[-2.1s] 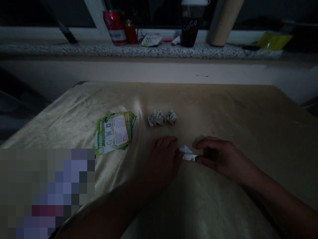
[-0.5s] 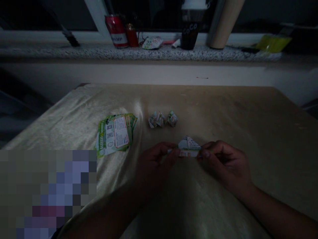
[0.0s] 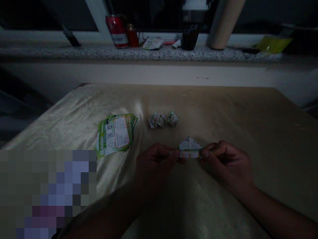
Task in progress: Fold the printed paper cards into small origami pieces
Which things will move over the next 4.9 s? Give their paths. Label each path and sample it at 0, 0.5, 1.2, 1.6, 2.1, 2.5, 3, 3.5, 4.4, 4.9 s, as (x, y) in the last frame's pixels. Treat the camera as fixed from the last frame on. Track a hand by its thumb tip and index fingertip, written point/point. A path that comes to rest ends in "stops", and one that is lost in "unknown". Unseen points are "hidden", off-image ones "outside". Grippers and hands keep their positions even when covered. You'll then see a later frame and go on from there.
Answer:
folded printed paper card: (190, 149) (189, 149) (192, 157) (187, 158) (191, 156) (197, 148) (190, 153) (175, 140) (184, 155) (177, 149)
left hand: (178, 151)/(175, 158) (178, 149)/(171, 156) (186, 157)/(174, 164) (194, 169)/(182, 151) (185, 165)/(177, 148) (173, 150)/(166, 140) (185, 159)/(182, 164) (173, 147)/(169, 152) (184, 163)/(186, 152) (183, 160)/(187, 156)
right hand: (202, 152)/(210, 162) (200, 152)/(208, 154) (193, 158)/(191, 154) (191, 158)/(189, 156) (193, 158)/(193, 155) (200, 150)/(200, 147) (190, 165)/(192, 149) (207, 148)/(210, 138) (199, 162)/(196, 161) (192, 164)/(193, 162)

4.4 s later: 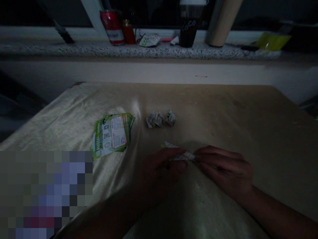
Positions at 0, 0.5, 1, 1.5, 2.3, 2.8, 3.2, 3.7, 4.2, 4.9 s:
folded printed paper card: (183, 155) (176, 149) (176, 150) (176, 152) (176, 153) (176, 152) (176, 154) (189, 170) (181, 172) (178, 187)
left hand: (183, 163)/(184, 152) (181, 160)/(185, 156) (181, 161)/(187, 159) (185, 163)/(185, 161) (186, 168)/(185, 168) (185, 167)/(183, 168) (185, 171)/(185, 172) (190, 175)/(190, 169) (185, 164)/(184, 171) (188, 184)/(190, 191)
right hand: (198, 162)/(194, 161) (190, 163)/(192, 162) (190, 162)/(192, 153) (189, 163)/(192, 170) (192, 165)/(200, 178) (190, 165)/(201, 176) (192, 167)/(200, 170) (193, 160)/(195, 161) (189, 170)/(190, 170) (195, 187)/(189, 189)

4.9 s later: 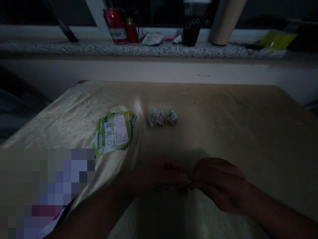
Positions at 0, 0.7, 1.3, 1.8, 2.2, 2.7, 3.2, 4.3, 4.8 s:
folded printed paper card: (180, 186) (190, 171) (188, 181) (189, 180) (190, 181) (190, 182) (187, 178) (184, 152) (184, 154)
left hand: (190, 183)/(192, 190) (188, 173)/(185, 183) (190, 180)/(185, 190) (190, 173)/(187, 183) (191, 175)/(193, 176) (189, 175)/(189, 180) (188, 164)/(185, 170) (177, 153)/(177, 148) (179, 158)/(176, 147)
right hand: (197, 186)/(190, 187) (193, 176)/(198, 178) (194, 180)/(197, 186) (195, 173)/(196, 178) (195, 176)/(196, 182) (194, 180)/(197, 188) (193, 170)/(199, 180) (198, 157)/(193, 152) (196, 158)/(188, 153)

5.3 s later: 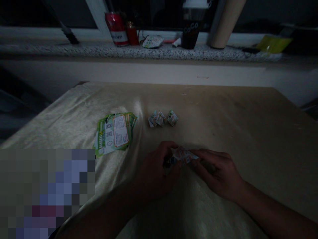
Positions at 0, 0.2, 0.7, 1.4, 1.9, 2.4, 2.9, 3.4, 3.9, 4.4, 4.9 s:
folded printed paper card: (183, 156) (183, 157) (184, 159) (189, 163) (189, 160) (191, 169) (193, 173) stops
left hand: (181, 163)/(178, 149) (182, 166)/(179, 147) (182, 172)/(183, 145) (180, 165)/(181, 156) (185, 167)/(185, 157) (187, 167)/(183, 176) (187, 172)/(178, 186) (188, 173)/(182, 183) (186, 173)/(184, 182) (185, 172)/(179, 186) (188, 171)/(183, 167)
right hand: (193, 162)/(185, 156) (192, 164)/(184, 159) (190, 169)/(184, 166) (196, 169)/(192, 171) (196, 166)/(195, 156) (199, 169)/(199, 174) (198, 170)/(207, 184) (200, 169)/(210, 184) (200, 168)/(206, 181) (198, 169)/(208, 184) (198, 171)/(209, 186)

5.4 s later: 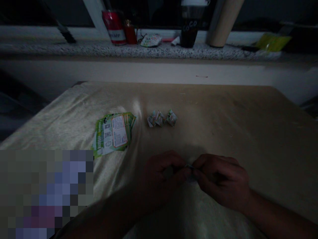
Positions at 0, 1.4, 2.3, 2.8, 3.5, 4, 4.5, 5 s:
folded printed paper card: (191, 173) (187, 171) (186, 174) (186, 164) (182, 155) (184, 159) (180, 151) (188, 157)
left hand: (190, 171)/(186, 176) (181, 166)/(179, 171) (182, 171)/(174, 181) (181, 159)/(175, 173) (177, 153)/(175, 167) (183, 160)/(178, 173) (175, 151)/(171, 164) (183, 164)/(177, 175)
right hand: (195, 172)/(205, 186) (192, 168)/(193, 174) (188, 170)/(189, 175) (190, 161)/(190, 166) (192, 165)/(190, 148) (189, 172)/(184, 172) (188, 170)/(186, 152) (190, 162)/(193, 167)

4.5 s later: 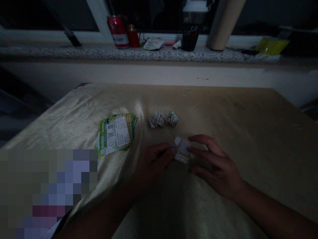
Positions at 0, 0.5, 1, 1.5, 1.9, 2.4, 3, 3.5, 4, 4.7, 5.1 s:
folded printed paper card: (182, 151) (189, 157) (187, 160) (190, 164) (189, 162) (192, 163) (192, 171) (197, 188) (190, 172) hidden hidden
left hand: (177, 151)/(172, 164) (185, 164)/(179, 175) (185, 167)/(179, 178) (189, 171)/(181, 184) (187, 167)/(177, 182) (189, 169)/(178, 184) (190, 175)/(180, 188) (192, 188)/(180, 198) (187, 173)/(179, 180) (190, 181)/(183, 191) (187, 179)/(184, 190)
right hand: (190, 169)/(188, 152) (191, 162)/(194, 167) (189, 166)/(192, 168) (192, 165)/(190, 162) (195, 156)/(189, 154) (197, 149)/(192, 149) (188, 168)/(189, 169) (190, 178)/(195, 179) (187, 165)/(189, 169) (191, 176)/(196, 183) (195, 168)/(198, 173)

